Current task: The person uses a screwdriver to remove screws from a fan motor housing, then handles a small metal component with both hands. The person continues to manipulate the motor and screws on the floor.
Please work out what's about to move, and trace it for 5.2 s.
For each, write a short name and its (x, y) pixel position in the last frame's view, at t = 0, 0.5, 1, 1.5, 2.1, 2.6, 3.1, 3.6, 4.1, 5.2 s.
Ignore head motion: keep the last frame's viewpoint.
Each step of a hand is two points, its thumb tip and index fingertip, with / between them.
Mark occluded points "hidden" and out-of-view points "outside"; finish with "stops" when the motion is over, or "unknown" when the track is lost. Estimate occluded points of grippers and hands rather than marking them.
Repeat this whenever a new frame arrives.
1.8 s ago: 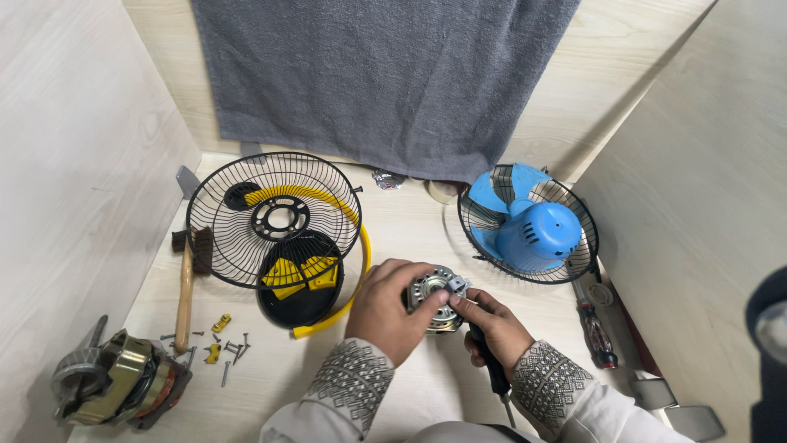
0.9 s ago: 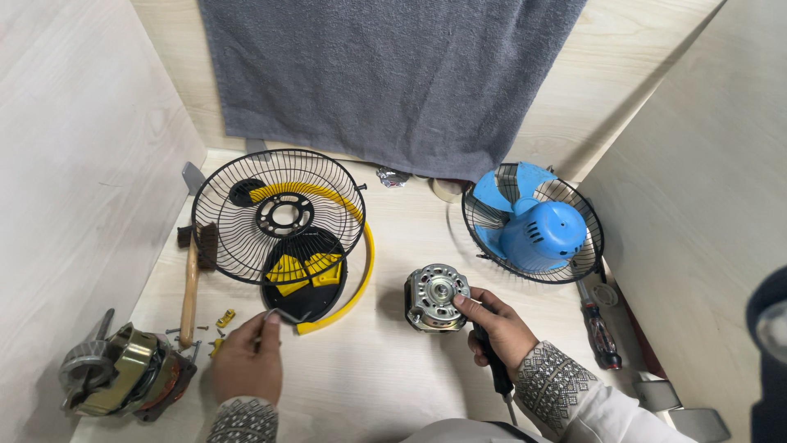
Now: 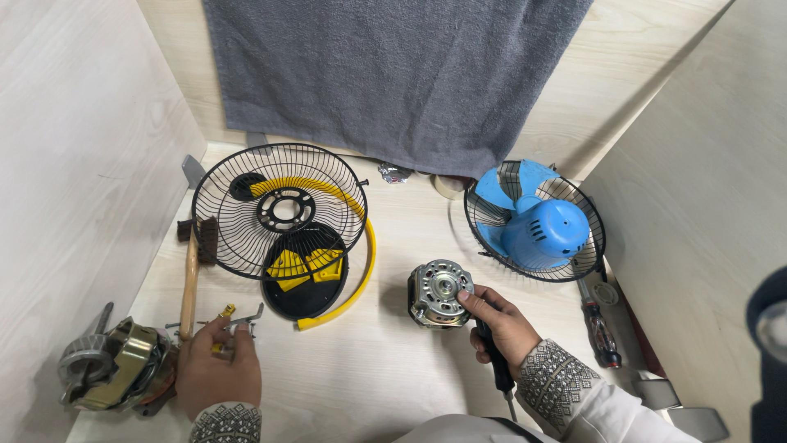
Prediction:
small silver fan motor: (439, 294) (451, 289) (462, 293) (444, 292) (442, 295) (449, 298) (430, 307) stops
black-handled screwdriver: (500, 370) (505, 368) (509, 368) (507, 374) (510, 373) (525, 343) (531, 336) (505, 341) (504, 334) (505, 329)
left hand: (247, 329)/(229, 321) (442, 333)/(397, 258) (463, 326)/(430, 267) (452, 303)/(417, 276) (437, 321)/(410, 294) (453, 327)/(434, 263) (456, 343)/(406, 282) (455, 329)/(422, 282) (456, 329)/(424, 285) (452, 324)/(423, 278)
right hand: (462, 294)/(457, 293) (477, 286)/(469, 303) (489, 287)/(478, 313) (479, 289)/(459, 317) (473, 320)/(470, 304) (532, 290)/(533, 276) (577, 328)/(560, 338) (528, 349)/(539, 347) (508, 352)/(511, 346) (504, 349)/(506, 345)

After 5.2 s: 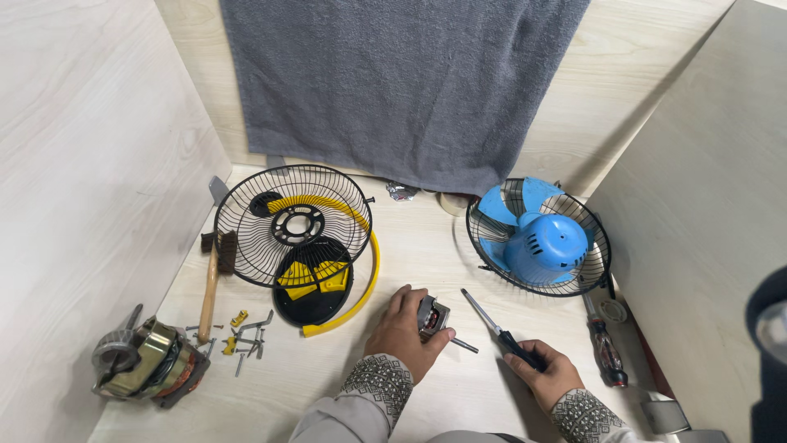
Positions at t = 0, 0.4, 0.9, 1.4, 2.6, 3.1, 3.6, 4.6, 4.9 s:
small silver fan motor: (430, 317) (434, 317) (434, 314) (434, 319) (436, 334) (442, 330) (436, 328) (427, 315) (427, 315)
left hand: (449, 335)/(421, 291) (450, 335)/(426, 290) (450, 330)/(425, 286) (452, 336)/(424, 291) (456, 351)/(424, 306) (462, 346)/(431, 303) (455, 342)/(424, 300) (445, 331)/(417, 291) (444, 331)/(417, 291)
right hand: (508, 361)/(510, 357) (509, 363)/(512, 357) (503, 366)/(512, 355) (502, 365)/(513, 351) (505, 371)/(514, 362) (509, 371)/(516, 362) (509, 370)/(509, 360) (520, 355)/(507, 347) (517, 336)/(504, 341)

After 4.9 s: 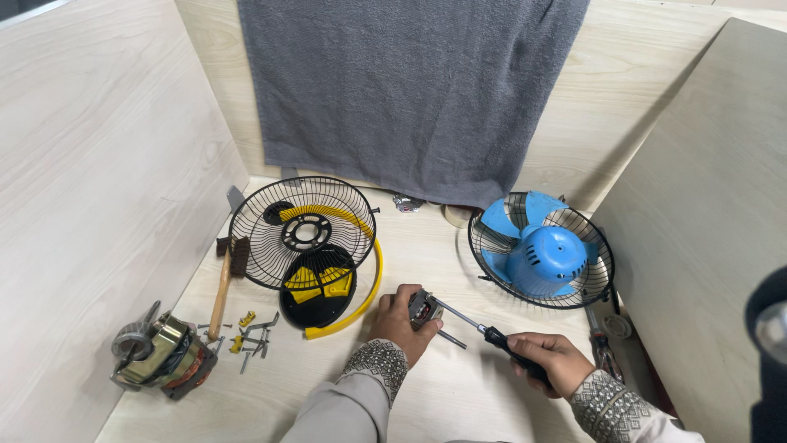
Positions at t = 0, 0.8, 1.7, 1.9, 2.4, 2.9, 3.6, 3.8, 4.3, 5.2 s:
right hand: (514, 341)/(502, 346) (498, 375)/(501, 344) (509, 356)/(498, 350) (501, 371)/(499, 348) (499, 368)/(494, 344) (501, 365)/(501, 346) (511, 349)/(511, 346) (513, 351)/(507, 343) (512, 357)/(507, 337) (515, 357)/(515, 336)

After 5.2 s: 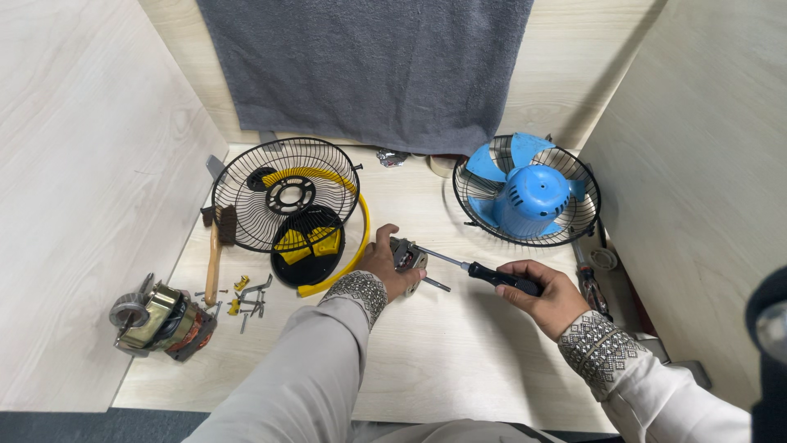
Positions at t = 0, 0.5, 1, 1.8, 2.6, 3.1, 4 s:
small silver fan motor: (407, 260) (409, 261) (409, 259) (407, 259) (411, 266) (433, 265) (451, 266)
black-handled screwdriver: (481, 272) (479, 274) (480, 270) (480, 271) (482, 266) (505, 260) (526, 263)
left hand: (424, 275)/(395, 229) (425, 276)/(396, 227) (423, 275)/(395, 229) (424, 275)/(399, 236) (433, 281)/(395, 247) (463, 275)/(417, 246) (468, 268)/(435, 238)
right hand: (498, 294)/(498, 274) (502, 285)/(497, 272) (504, 288)/(498, 270) (499, 298)/(501, 269) (501, 272)/(503, 266) (524, 268)/(523, 258) (547, 273)/(540, 259)

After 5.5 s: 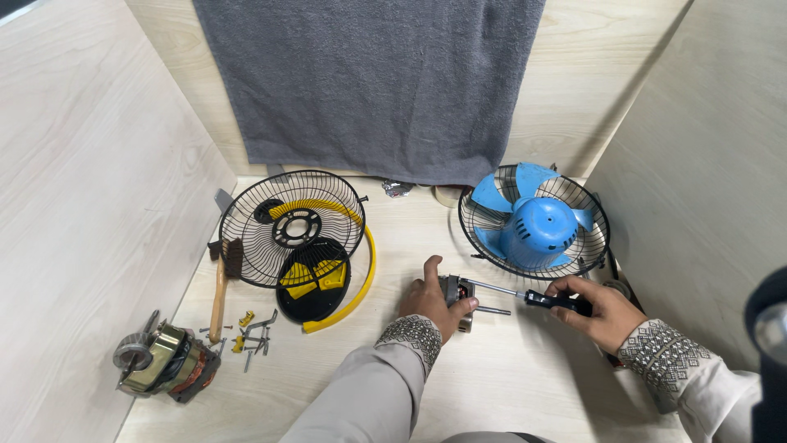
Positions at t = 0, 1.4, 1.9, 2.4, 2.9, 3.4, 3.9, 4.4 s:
small silver fan motor: (457, 299) (457, 300) (459, 301) (459, 301) (458, 308) (453, 310) (458, 318) (463, 318)
black-handled screwdriver: (536, 298) (538, 299) (544, 303) (536, 327) (491, 295) (481, 288) (486, 291) (488, 290)
left hand: (475, 302)/(437, 262) (476, 303)/(438, 269) (476, 304)/(439, 272) (476, 304)/(440, 274) (477, 313)/(439, 279) (471, 320)/(439, 285) (444, 291)/(442, 290) (447, 292)/(443, 288)
right hand: (555, 314)/(552, 297) (550, 322)/(552, 296) (555, 326)/(560, 303) (545, 349)/(555, 329) (499, 297)/(502, 293) (469, 295)/(468, 296) stops

